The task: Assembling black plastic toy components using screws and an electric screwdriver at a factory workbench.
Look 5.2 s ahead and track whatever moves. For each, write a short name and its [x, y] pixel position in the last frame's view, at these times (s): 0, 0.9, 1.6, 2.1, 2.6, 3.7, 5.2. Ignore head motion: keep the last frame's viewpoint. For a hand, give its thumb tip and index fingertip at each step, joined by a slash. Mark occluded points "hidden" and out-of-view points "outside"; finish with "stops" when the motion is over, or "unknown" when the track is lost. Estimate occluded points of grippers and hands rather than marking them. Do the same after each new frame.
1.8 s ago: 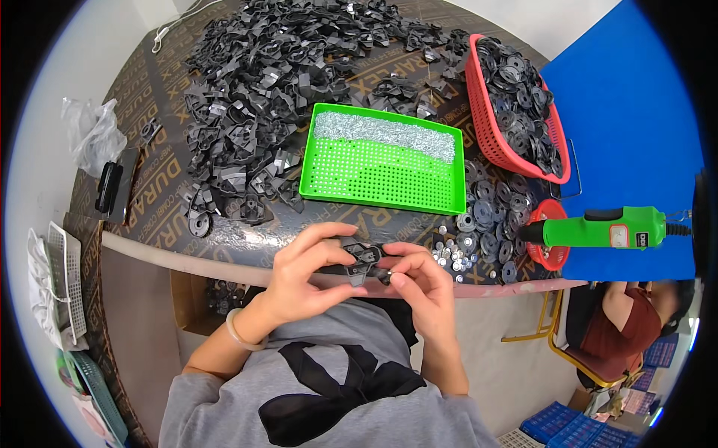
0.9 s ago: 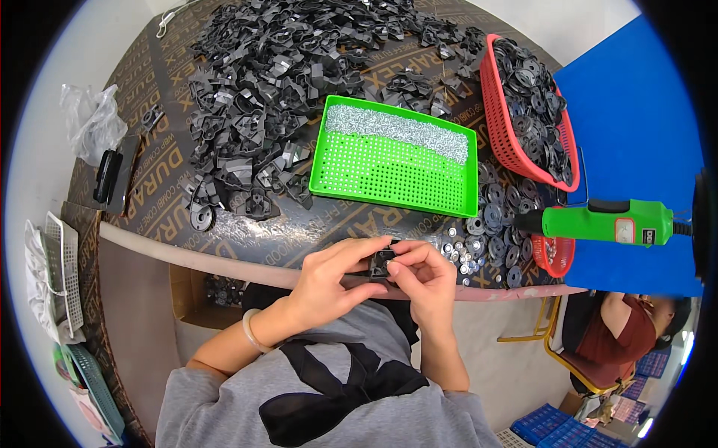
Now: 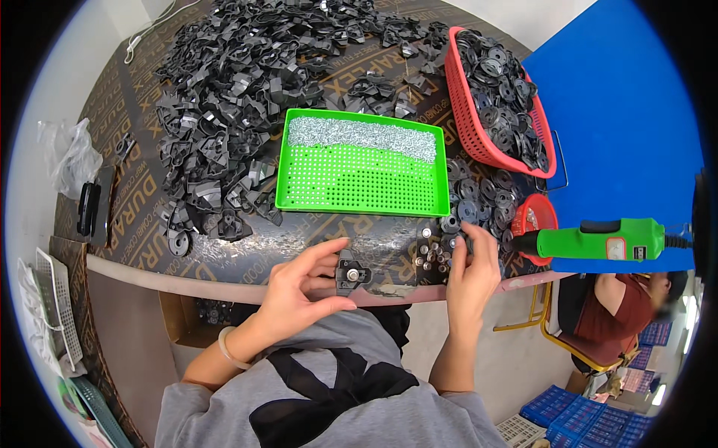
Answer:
black plastic bracket: [351, 274] [350, 277] [353, 276] [351, 269] [350, 264] [312, 252] hidden
small silver metal insert: [352, 274] [351, 278] [355, 277] hidden hidden hidden [272, 247]
black plastic disc: [460, 244] [463, 247] [413, 281] [364, 278] [359, 274] [321, 265] [272, 246]
black plastic bracket: hidden hidden hidden hidden hidden [244, 211] [333, 272]
left hand: [350, 306]/[344, 239] [350, 309]/[347, 244] [352, 308]/[347, 244] [356, 307]/[350, 245] [360, 306]/[347, 246] [261, 215]/[248, 196] [341, 282]/[337, 249]
right hand: [463, 239]/[466, 225] [464, 257]/[468, 252] [413, 283]/[419, 269] [372, 269]/[375, 266] [366, 266]/[372, 265] [325, 257]/[333, 252] [434, 240]/[436, 240]

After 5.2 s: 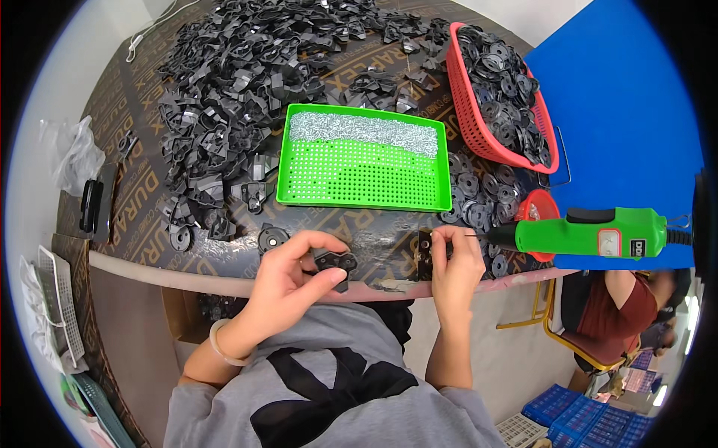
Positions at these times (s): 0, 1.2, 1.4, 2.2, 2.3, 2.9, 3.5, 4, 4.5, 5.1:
black plastic bracket: [334, 267] [358, 270] [360, 272] [364, 269] [359, 270] [356, 258] [338, 252] [294, 260] hidden hidden
small silver metal insert: hidden [358, 270] [362, 273] [363, 270] [363, 270] [364, 270] [346, 266] [298, 246] stops
black plastic disc: hidden hidden [457, 225] [398, 275] [377, 276] [363, 270] [345, 266] [297, 246] stops
black plastic bracket: hidden hidden hidden [255, 196] [255, 196] [255, 196] [255, 196] [242, 196] [269, 233] [351, 280]
left hand: [342, 276]/[338, 243] [359, 294]/[359, 235] [359, 296]/[358, 245] [359, 298]/[361, 242] [360, 299]/[361, 242] [362, 300]/[363, 240] [325, 270]/[321, 233] [247, 202]/[231, 185] [286, 239]/[287, 202] [361, 293]/[369, 259]
right hand: [437, 235]/[438, 235] [436, 240]/[444, 235] [442, 223]/[464, 207] [409, 267]/[414, 264] [390, 263]/[396, 263] [371, 259]/[379, 258] [359, 261]/[360, 254] [310, 241]/[316, 232] [470, 255]/[472, 249] [458, 244]/[467, 238]

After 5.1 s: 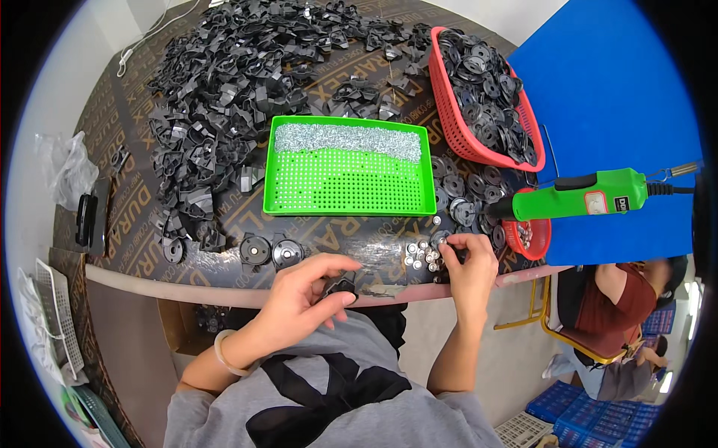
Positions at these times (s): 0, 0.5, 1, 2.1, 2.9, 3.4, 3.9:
black plastic bracket: [340, 286] [364, 284] stops
left hand: [350, 299]/[356, 265] [366, 311]/[371, 256] stops
right hand: [446, 247]/[455, 241] [433, 262]/[440, 259] [376, 299]/[372, 283] [370, 291]/[378, 280] [372, 292]/[379, 283] stops

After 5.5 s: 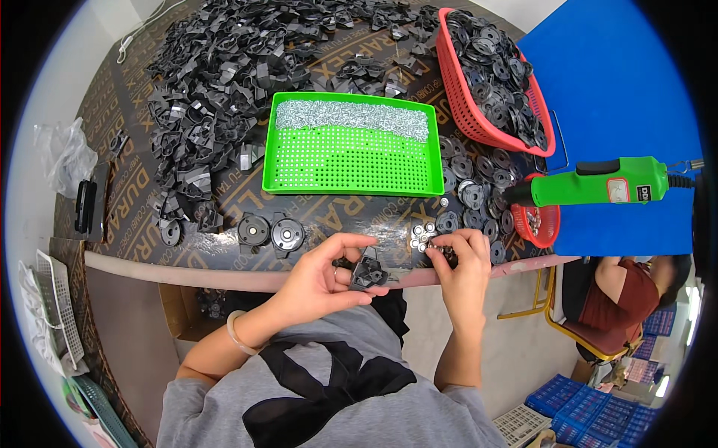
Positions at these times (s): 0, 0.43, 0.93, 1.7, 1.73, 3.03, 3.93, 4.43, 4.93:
black plastic bracket: [368, 272] [368, 272] [378, 264] [377, 265] [378, 264] [373, 264] [377, 252] stops
small silver metal insert: hidden [441, 248] [412, 265] [381, 267] [381, 267] hidden hidden hidden [383, 265]
black plastic disc: hidden hidden hidden hidden hidden [395, 270] [384, 266] stops
left hand: [365, 301]/[376, 242] [365, 301]/[376, 241] [376, 297]/[380, 234] [380, 301]/[381, 234] [380, 300]/[381, 234] [382, 297]/[381, 233] stops
right hand: [435, 251]/[442, 242] [446, 250]/[453, 245] [416, 264]/[416, 264] [389, 264]/[401, 260] [394, 263]/[406, 258] [413, 267]/[411, 250] [402, 258]/[402, 242] [398, 258]/[399, 243] [398, 254]/[399, 248]

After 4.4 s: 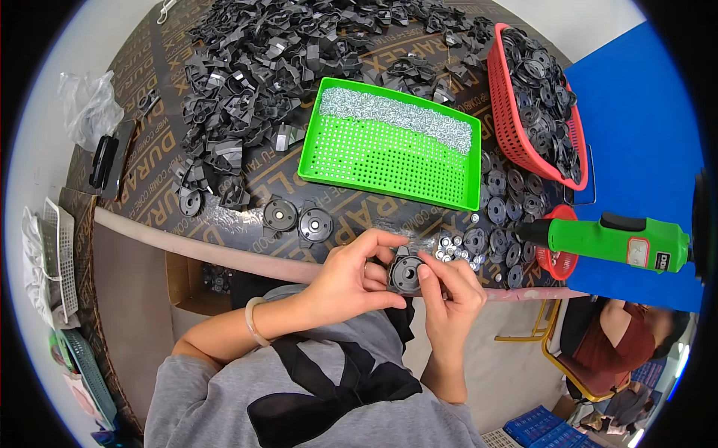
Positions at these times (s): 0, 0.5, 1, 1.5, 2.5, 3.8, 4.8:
black plastic bracket: [402, 258] [401, 257] [398, 257] [383, 229] hidden hidden hidden
small silver metal insert: hidden [408, 272] [398, 272] [380, 243] [334, 224] stops
black plastic disc: [408, 273] [405, 272] [398, 272] [378, 244] [334, 223] stops
black plastic bracket: hidden hidden hidden hidden [383, 268] [403, 270] [405, 271]
small silver metal insert: hidden hidden hidden hidden [455, 259] [409, 275] [407, 271]
left hand: [399, 304]/[405, 240] [402, 303]/[405, 242] [392, 277]/[400, 239] [264, 225]/[252, 195] [345, 275]/[389, 266] [397, 302]/[409, 237] [393, 298]/[409, 236]
right hand: [422, 267]/[425, 252] [421, 262]/[423, 257] [411, 268]/[414, 257] [389, 245]/[395, 235] [457, 268]/[469, 261] [414, 273]/[426, 279] [496, 242]/[508, 234]

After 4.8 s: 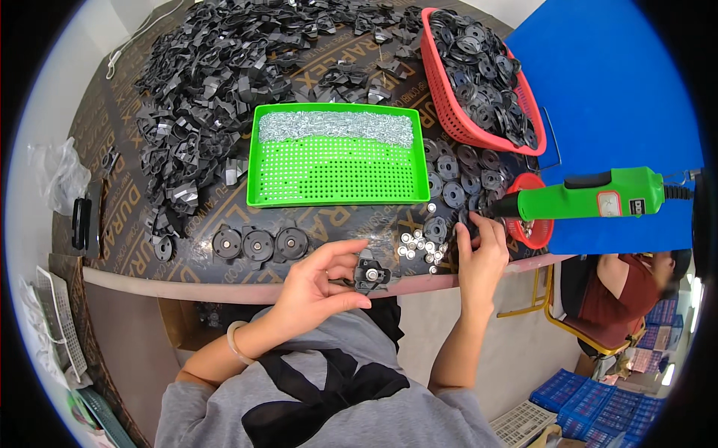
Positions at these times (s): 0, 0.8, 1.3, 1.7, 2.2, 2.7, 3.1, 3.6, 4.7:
black plastic bracket: [370, 274] [374, 275] [373, 260] [380, 263] [376, 263] [351, 231] [334, 232] [330, 234] hidden
small silver metal insert: [371, 274] [376, 277] [378, 277] [380, 278] [382, 278] [357, 245] [340, 246] [335, 249] [336, 254]
black plastic disc: [471, 227] [452, 275] [380, 278] [389, 278] [381, 278] [356, 245] [339, 247] [334, 250] [335, 254]
left hand: [364, 302]/[366, 240] [369, 307]/[366, 243] [381, 304]/[370, 244] [387, 306]/[376, 247] [376, 292]/[372, 248] [323, 351]/[344, 310] [366, 426]/[366, 404] [352, 423]/[362, 396] [267, 414]/[287, 378]
right hand: [463, 227]/[474, 216] [456, 270]/[457, 252] [389, 266]/[393, 270] [398, 266]/[404, 273] [390, 268]/[394, 258] [365, 242]/[367, 236] [350, 244]/[351, 236] [348, 245]/[352, 237] [346, 250]/[352, 240]

